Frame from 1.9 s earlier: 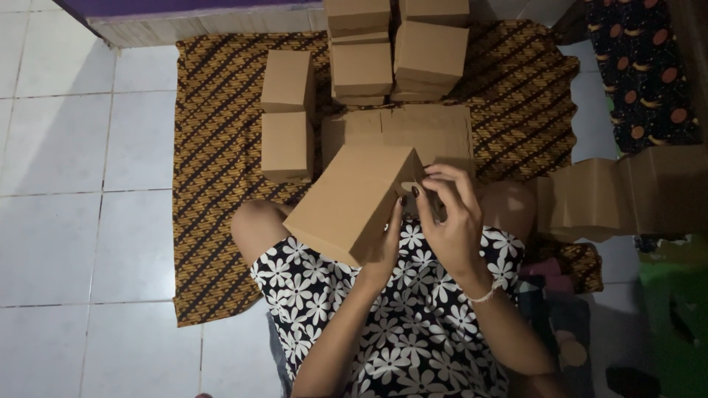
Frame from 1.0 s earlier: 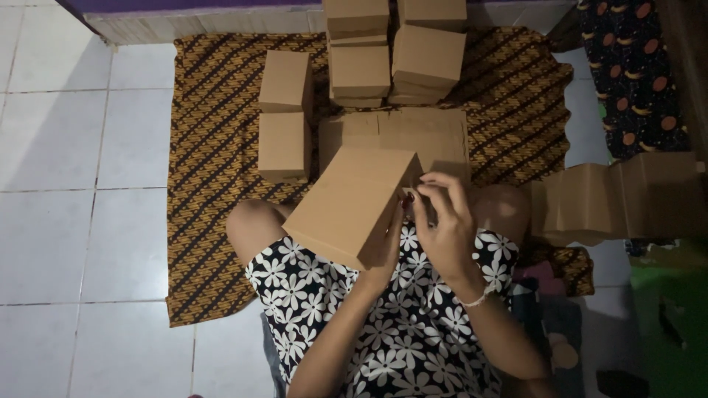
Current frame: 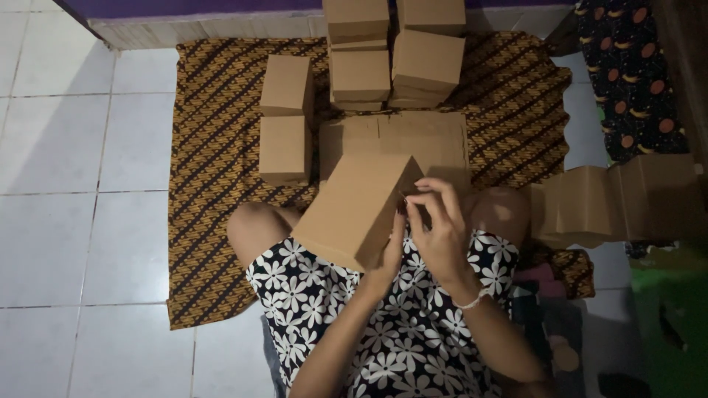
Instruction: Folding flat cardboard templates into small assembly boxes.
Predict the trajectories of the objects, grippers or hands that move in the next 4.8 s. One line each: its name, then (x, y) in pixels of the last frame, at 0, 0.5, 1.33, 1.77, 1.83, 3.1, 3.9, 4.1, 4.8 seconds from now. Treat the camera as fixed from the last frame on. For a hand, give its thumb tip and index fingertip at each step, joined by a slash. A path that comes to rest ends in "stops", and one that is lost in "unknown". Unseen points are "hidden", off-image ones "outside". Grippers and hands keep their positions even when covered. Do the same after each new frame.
brown cardboard box: (356, 210) (358, 210) (343, 170) (363, 175) (361, 178) (371, 201) (372, 194) (374, 211) (383, 192)
left hand: (400, 222)/(400, 201) (406, 221)/(395, 202) (362, 172)/(349, 169) (362, 172)/(356, 175) (368, 172)/(356, 179) (434, 208)/(407, 207) (408, 214)/(407, 222) (408, 202)/(397, 199) (420, 197)/(401, 196)
right hand: (409, 199)/(409, 201) (404, 209)/(394, 201) (438, 236)/(445, 215) (453, 202)/(454, 189) (458, 200)/(459, 192) (424, 199)/(425, 198) (420, 199)/(420, 194) (419, 200)/(420, 200) (417, 191)/(421, 190)

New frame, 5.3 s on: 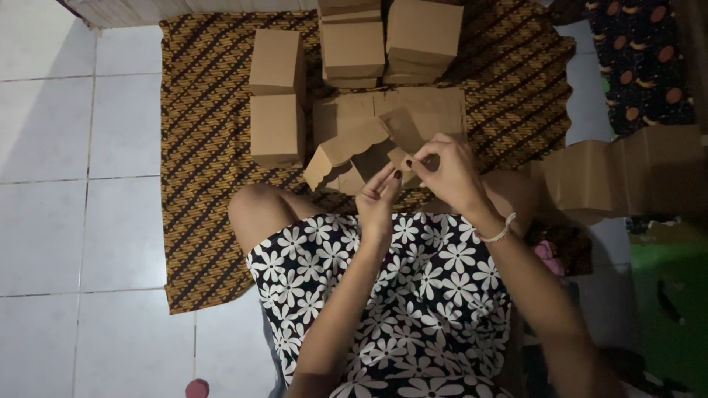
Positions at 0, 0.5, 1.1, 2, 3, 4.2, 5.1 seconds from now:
brown cardboard box: (370, 149) (369, 154) (369, 159) (374, 156) (364, 171) (392, 181) (390, 175)
left hand: (400, 177)/(392, 165) (399, 177)/(391, 164) (399, 180)/(393, 167) (407, 181)/(396, 166) (386, 176)/(379, 160) (371, 181)/(360, 165) (393, 186)/(365, 162)
right hand: (416, 160)/(417, 156) (410, 164)/(412, 163) (407, 170)/(409, 172) (412, 171)/(414, 172) (394, 192)/(392, 180) (443, 196)/(464, 160) (410, 191)/(461, 160)

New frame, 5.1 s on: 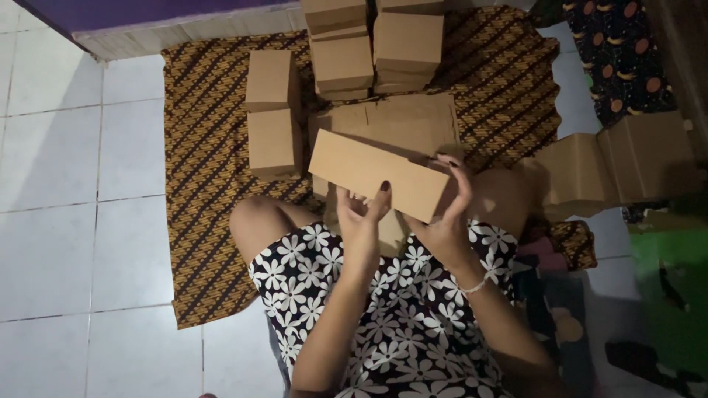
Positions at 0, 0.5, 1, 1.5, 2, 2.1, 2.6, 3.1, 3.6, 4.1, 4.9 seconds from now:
brown cardboard box: (382, 181) (371, 180) (368, 189) (367, 187) (369, 183) (370, 183) (384, 186) (387, 186) (388, 186) (386, 186) (380, 189)
left hand: (386, 192)/(358, 170) (362, 182)/(352, 175) (378, 195)/(348, 183) (376, 216)/(335, 178) (377, 206)/(339, 175) (375, 205)/(337, 178) (387, 191)/(390, 180) (391, 193)/(397, 184) (392, 193)/(397, 184) (388, 195)/(394, 185) (387, 200)/(394, 192)
right hand: (402, 195)/(448, 162) (412, 178)/(410, 180) (409, 188)/(410, 190) (419, 183)/(413, 187) (425, 181)/(422, 188) (427, 181)/(424, 188) (416, 171)/(418, 175) (416, 172)/(417, 177) (414, 174)/(415, 177) (409, 176)/(410, 177) (397, 182)/(401, 184)

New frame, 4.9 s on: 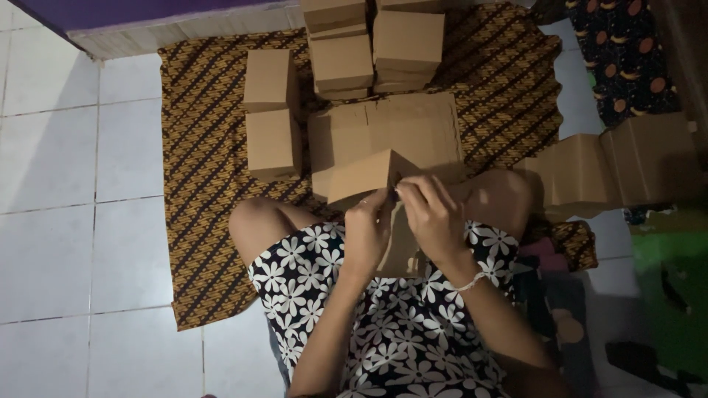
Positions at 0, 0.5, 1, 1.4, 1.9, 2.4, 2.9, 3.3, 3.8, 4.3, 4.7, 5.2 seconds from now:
brown cardboard box: (379, 192) (371, 182) (370, 178) (392, 203) (419, 254) (437, 266) (407, 203) (407, 201) (400, 199) (405, 203) (400, 201) (383, 175)
left hand: (387, 203)/(394, 195) (383, 199)/(385, 177) (385, 207)/(376, 183) (389, 204)/(384, 192) (328, 193)/(328, 164) (365, 224)/(378, 227) (339, 211)/(350, 207) (339, 213)/(348, 209) (325, 196)/(340, 188) (371, 193)/(353, 183) (361, 194)/(342, 171) (332, 176)/(337, 171)
right hand: (396, 185)/(401, 187) (394, 191)/(395, 188) (390, 200)/(383, 189) (388, 209)/(401, 189) (429, 205)/(424, 162) (442, 186)/(434, 143) (491, 199)/(482, 174) (477, 189)/(494, 152) (450, 237)/(474, 140) (449, 222)/(464, 134) (427, 239)/(450, 146) (434, 220)/(465, 141)

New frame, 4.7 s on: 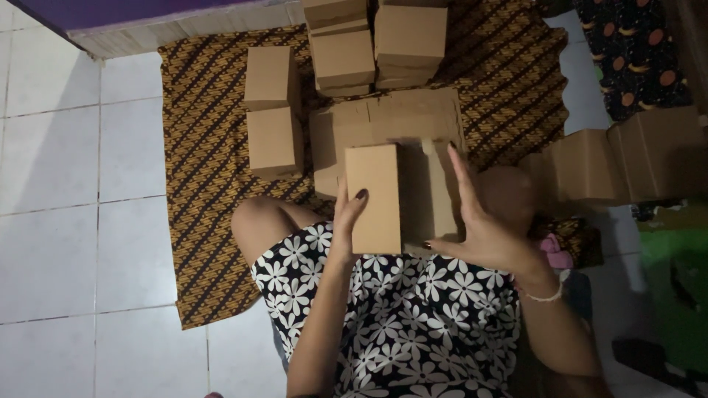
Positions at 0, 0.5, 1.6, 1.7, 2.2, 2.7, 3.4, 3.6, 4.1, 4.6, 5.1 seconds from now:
brown cardboard box: (400, 199) (383, 172) (373, 177) (371, 177) (368, 182) (375, 188) (353, 167) (355, 162) (325, 81) (328, 63) (336, 57)
left hand: (361, 192)/(343, 168) (332, 174)/(337, 169) (356, 174)/(327, 157) (356, 174)/(326, 158) (354, 181)/(333, 171) (365, 197)/(332, 164) (349, 194)/(308, 165) (345, 197)/(300, 166) (275, 215)/(250, 208) (274, 212)/(258, 211) (273, 213)/(259, 210)
right hand: (428, 238)/(451, 144) (435, 218)/(467, 138) (415, 229)/(426, 160) (410, 231)/(419, 165) (390, 235)/(401, 176) (415, 218)/(390, 215) (408, 199)/(421, 167) (391, 184)/(408, 165) (360, 92)/(375, 100) (359, 68)/(380, 88) (367, 64)/(384, 85)

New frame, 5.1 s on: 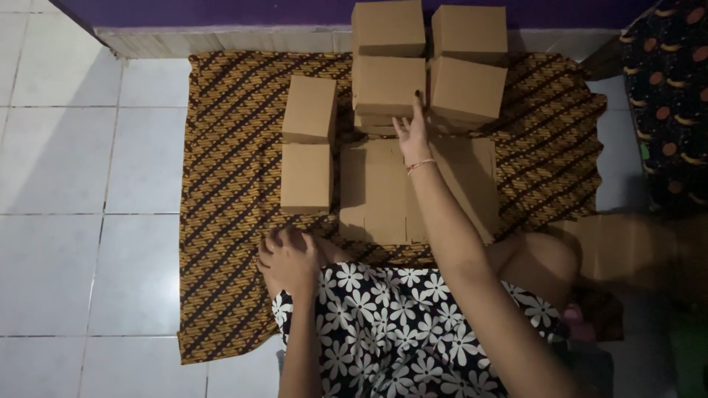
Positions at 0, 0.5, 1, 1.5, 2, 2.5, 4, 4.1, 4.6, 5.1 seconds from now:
flat cardboard template: (416, 191) (416, 191) (416, 191) (416, 191) (416, 191) (430, 201) (478, 340) (512, 364) (492, 325) (507, 326)
left hand: (303, 236)/(289, 232) (305, 235)/(291, 230) (306, 232)/(291, 229) (303, 232)/(287, 227) (297, 233)/(282, 230) (297, 231)/(281, 227) (416, 300)/(455, 272) (410, 316)/(451, 285) (435, 291)/(419, 262) (442, 281)/(448, 267)
right hand: (414, 95)/(424, 115) (396, 93)/(405, 112) (399, 96)/(414, 113) (449, 190)/(485, 186) (473, 196)/(492, 189) (454, 193)/(484, 186) (517, 281)/(525, 250) (513, 277)/(525, 240) (498, 264)/(497, 266) (493, 278)/(495, 281)

